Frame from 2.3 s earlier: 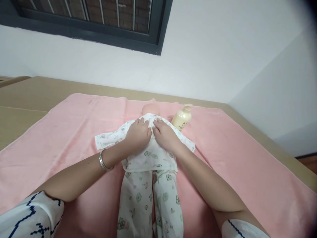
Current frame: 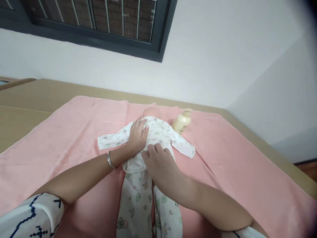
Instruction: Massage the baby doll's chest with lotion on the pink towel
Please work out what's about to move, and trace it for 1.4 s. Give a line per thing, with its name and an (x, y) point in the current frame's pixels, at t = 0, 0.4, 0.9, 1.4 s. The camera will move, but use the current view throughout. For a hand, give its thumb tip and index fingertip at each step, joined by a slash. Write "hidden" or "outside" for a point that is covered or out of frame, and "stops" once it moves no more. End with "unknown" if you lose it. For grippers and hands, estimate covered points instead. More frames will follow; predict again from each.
baby doll in white patterned pajamas: (150, 159) (150, 159) (151, 160) (159, 167)
left hand: (146, 125)/(147, 120) (149, 122)/(150, 121) (156, 134)/(155, 126) (179, 141)/(180, 142)
right hand: (155, 167)/(149, 161) (153, 173)/(148, 171) (151, 184)/(145, 182) (178, 141)/(167, 133)

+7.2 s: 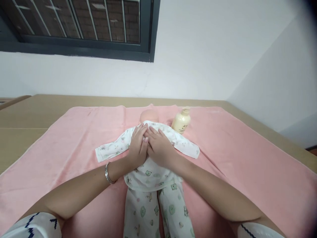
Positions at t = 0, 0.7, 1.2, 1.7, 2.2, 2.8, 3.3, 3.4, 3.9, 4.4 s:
left hand: (146, 138)/(149, 126) (147, 131)/(144, 124) (147, 130)/(144, 125) (145, 131)/(147, 127) (147, 133)/(146, 125) (148, 133)/(146, 126) (151, 138)/(149, 129) (150, 134)/(147, 126) stops
right hand: (146, 144)/(142, 131) (152, 134)/(154, 127) (151, 143)/(153, 131) (152, 141)/(156, 130) (155, 134)/(155, 125) (153, 136)/(155, 126) (155, 132)/(155, 127) (154, 136)/(154, 129) (155, 133)/(153, 132) (155, 133)/(153, 129)

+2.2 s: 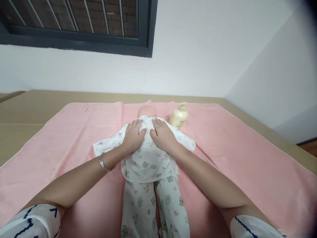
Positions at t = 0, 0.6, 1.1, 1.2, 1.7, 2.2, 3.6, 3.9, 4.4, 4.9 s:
left hand: (145, 128)/(144, 120) (145, 128)/(143, 121) (148, 132)/(147, 124) (147, 129)/(145, 121) (148, 129)/(145, 122) (147, 127)/(144, 120) (146, 127)/(145, 120) (149, 133)/(147, 124) (149, 133)/(147, 123) (150, 135)/(148, 125)
right hand: (152, 129)/(153, 120) (151, 130)/(153, 122) (152, 127)/(152, 123) (152, 130)/(152, 125) (152, 128)/(150, 127) (152, 128)/(151, 124) (152, 128)/(152, 121) (152, 124)/(151, 120) (153, 127)/(153, 121) (154, 125)/(152, 125)

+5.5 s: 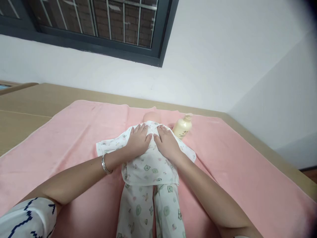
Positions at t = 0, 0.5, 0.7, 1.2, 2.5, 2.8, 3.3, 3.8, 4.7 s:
baby doll in white patterned pajamas: (151, 168) (151, 168) (151, 168) (150, 169) (150, 168) (149, 167) (149, 161) stops
left hand: (150, 133)/(148, 126) (149, 133)/(148, 127) (148, 131)/(147, 126) (149, 140)/(150, 130) (145, 137)/(144, 126) (143, 134)/(140, 122) (142, 131)/(139, 115) (148, 133)/(147, 121) (166, 113)/(170, 116)
right hand: (155, 133)/(157, 125) (154, 139)/(156, 129) (152, 142)/(154, 131) (155, 137)/(157, 130) (151, 139)/(148, 129) (144, 148)/(145, 134) (145, 142)/(144, 130) (146, 141)/(145, 130) (185, 118)/(183, 115)

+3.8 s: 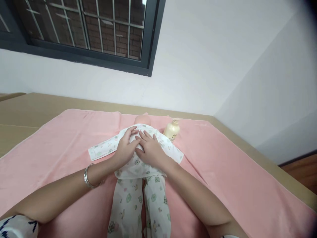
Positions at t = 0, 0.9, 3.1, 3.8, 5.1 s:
left hand: (138, 138)/(138, 126) (154, 118)/(159, 121) unknown
right hand: (137, 146)/(136, 135) (173, 122)/(171, 119) (115, 181)/(127, 136) (126, 153)/(119, 145) (138, 138)/(138, 129)

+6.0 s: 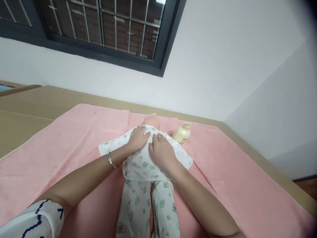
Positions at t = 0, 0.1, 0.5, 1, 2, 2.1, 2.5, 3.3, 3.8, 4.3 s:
left hand: (148, 131)/(148, 129) (149, 133)/(148, 130) (150, 134)/(149, 129) (150, 135)/(148, 129) (150, 135)/(146, 134) (151, 136)/(147, 134) (151, 134)/(145, 132) (151, 138)/(148, 135) (152, 137)/(151, 134) (150, 135)/(148, 133)
right hand: (151, 141)/(154, 133) (152, 140)/(153, 135) (153, 137)/(155, 131) (154, 137)/(155, 133) (154, 137)/(155, 136) (156, 134)/(155, 135) (152, 136)/(153, 139) (153, 134)/(155, 133) (154, 132)/(154, 133) (152, 136)/(154, 136)

